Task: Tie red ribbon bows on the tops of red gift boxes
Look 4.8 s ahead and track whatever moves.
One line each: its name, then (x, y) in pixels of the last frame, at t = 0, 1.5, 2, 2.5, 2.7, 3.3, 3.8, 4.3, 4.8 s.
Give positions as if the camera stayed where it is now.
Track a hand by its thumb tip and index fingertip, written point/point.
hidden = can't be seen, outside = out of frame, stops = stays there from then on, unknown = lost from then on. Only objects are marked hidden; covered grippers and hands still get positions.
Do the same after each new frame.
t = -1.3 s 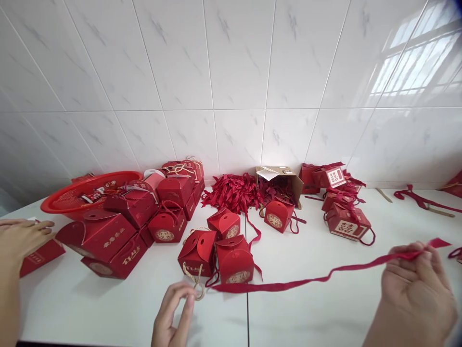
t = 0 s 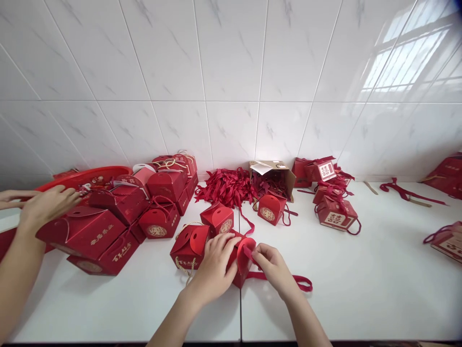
red gift box with red cord handle: (238, 258) (238, 264) (244, 294) (243, 293) (246, 283) stops
red satin ribbon: (297, 280) hidden (252, 305) (252, 308) (255, 288) (229, 271) (245, 274) stops
left hand: (232, 258)/(243, 242) (223, 246)/(225, 237) (226, 269)/(226, 258) (223, 262)/(227, 272) (213, 270)/(212, 281) (190, 272)/(187, 272) (225, 267)/(218, 280) (224, 266)/(216, 269) (229, 268)/(218, 281)

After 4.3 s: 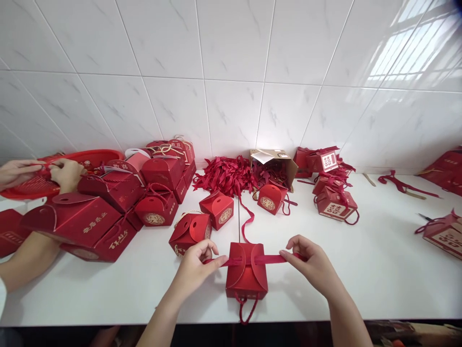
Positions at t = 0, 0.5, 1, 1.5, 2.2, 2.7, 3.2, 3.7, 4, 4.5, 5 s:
red satin ribbon: (249, 260) (247, 263) (250, 263) (249, 264) (248, 261) (248, 260) (251, 262) (257, 280) (256, 285) (255, 276) (253, 240)
left hand: (225, 255)/(216, 257) (229, 257)/(218, 269) (236, 254)/(220, 266) (235, 255)/(223, 269) (217, 281)/(219, 291) (203, 267)/(198, 271) unknown
right hand: (282, 250)/(289, 254) (279, 259)/(282, 269) (277, 259)/(289, 271) (272, 258)/(286, 270) (276, 277)/(271, 294) (300, 255)/(292, 250) (306, 239)/(301, 238) (303, 217)/(298, 222) (301, 213)/(297, 216) (268, 235)/(255, 230) (272, 240)/(256, 236)

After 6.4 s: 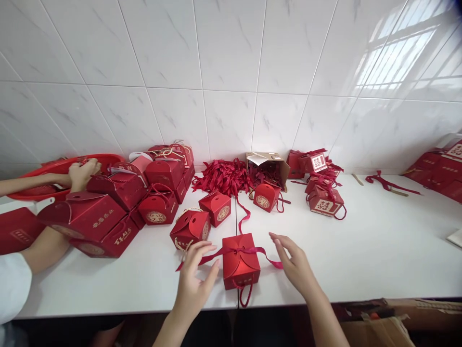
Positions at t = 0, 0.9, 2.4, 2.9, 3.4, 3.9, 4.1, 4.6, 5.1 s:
red satin ribbon: (240, 251) (241, 248) (242, 256) (247, 252) (243, 253) (240, 248) (240, 248) (239, 255) (237, 260)
left hand: (215, 260)/(216, 250) (227, 250)/(223, 243) (232, 263)/(246, 253) (236, 260)/(250, 262) (236, 252)/(243, 257) (228, 252)/(230, 258) (228, 244)/(230, 256) (225, 255)/(224, 270) (213, 256)/(211, 264)
right hand: (278, 242)/(270, 235) (255, 243)/(258, 229) (244, 262)/(239, 266) (252, 264)/(253, 260) (251, 261)/(249, 262) (256, 245)/(255, 247) (255, 245)/(256, 249) (259, 251)/(261, 255) (263, 262)/(265, 269)

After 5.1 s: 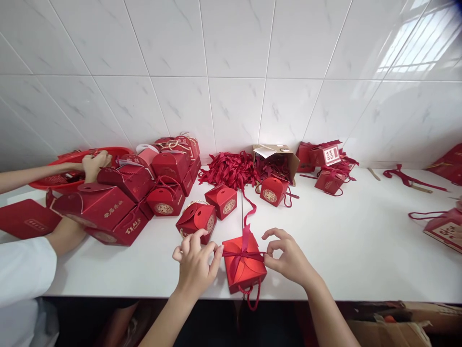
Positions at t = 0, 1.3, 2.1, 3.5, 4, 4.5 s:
red gift box with red cord handle: (244, 263) (241, 263) (243, 265) (312, 185) stops
red satin ribbon: (243, 254) (235, 257) (239, 259) (315, 177) stops
red gift box with gold cord handle: (196, 222) (196, 222) (196, 222) (196, 222) (195, 225) (221, 257)
red satin ribbon: (253, 207) (253, 207) (253, 207) (253, 234) hidden hidden
left hand: (218, 248)/(216, 256) (234, 260)/(223, 259) (231, 267)/(221, 257) (258, 281)/(265, 284) (190, 218)/(189, 216) (212, 248)/(208, 229)
right hand: (269, 256)/(271, 264) (244, 256)/(239, 258) (245, 277)/(240, 244) (255, 285)/(255, 253) unknown

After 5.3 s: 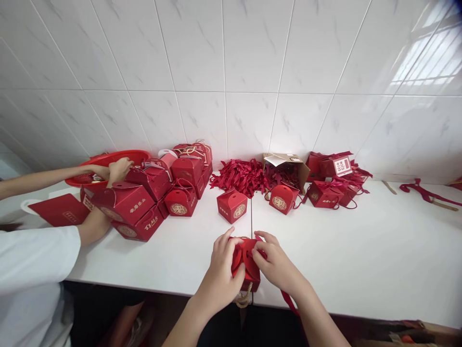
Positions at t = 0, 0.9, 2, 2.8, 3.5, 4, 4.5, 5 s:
red gift box with gold cord handle: (245, 265) (242, 258) (242, 259) (245, 257) stops
red satin ribbon: (289, 301) (270, 273) (258, 229) (237, 249) (248, 252) stops
left hand: (238, 261)/(245, 245) (235, 253)/(235, 252) (221, 250)/(222, 245) (205, 246)/(205, 251) (238, 248)/(234, 248) (232, 249)/(229, 253) (238, 245)/(231, 252) (222, 243)/(213, 240)
right hand: (255, 250)/(256, 263) (247, 244)/(244, 251) (235, 243)/(237, 257) (250, 239)/(244, 238) (263, 247)/(267, 250) (272, 249)/(266, 251) (267, 239)/(270, 249) (280, 243)/(280, 237)

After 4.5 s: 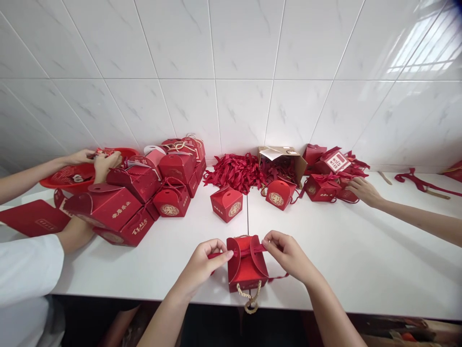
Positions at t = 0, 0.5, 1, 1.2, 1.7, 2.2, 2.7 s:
red satin ribbon: (246, 252) (245, 252) (246, 252) (243, 248) (243, 249) (244, 252) (244, 262)
left hand: (232, 250)/(225, 258) (216, 248)/(206, 244) (216, 253)/(218, 249) (205, 245)/(212, 239) (193, 233)/(203, 226) (225, 212)/(226, 206) (219, 197)/(219, 190)
right hand: (263, 241)/(267, 252) (277, 244)/(277, 237) (269, 261)/(262, 252) (275, 250)/(268, 246) (288, 238)/(288, 237) (276, 208)/(276, 203) (271, 205)/(269, 201)

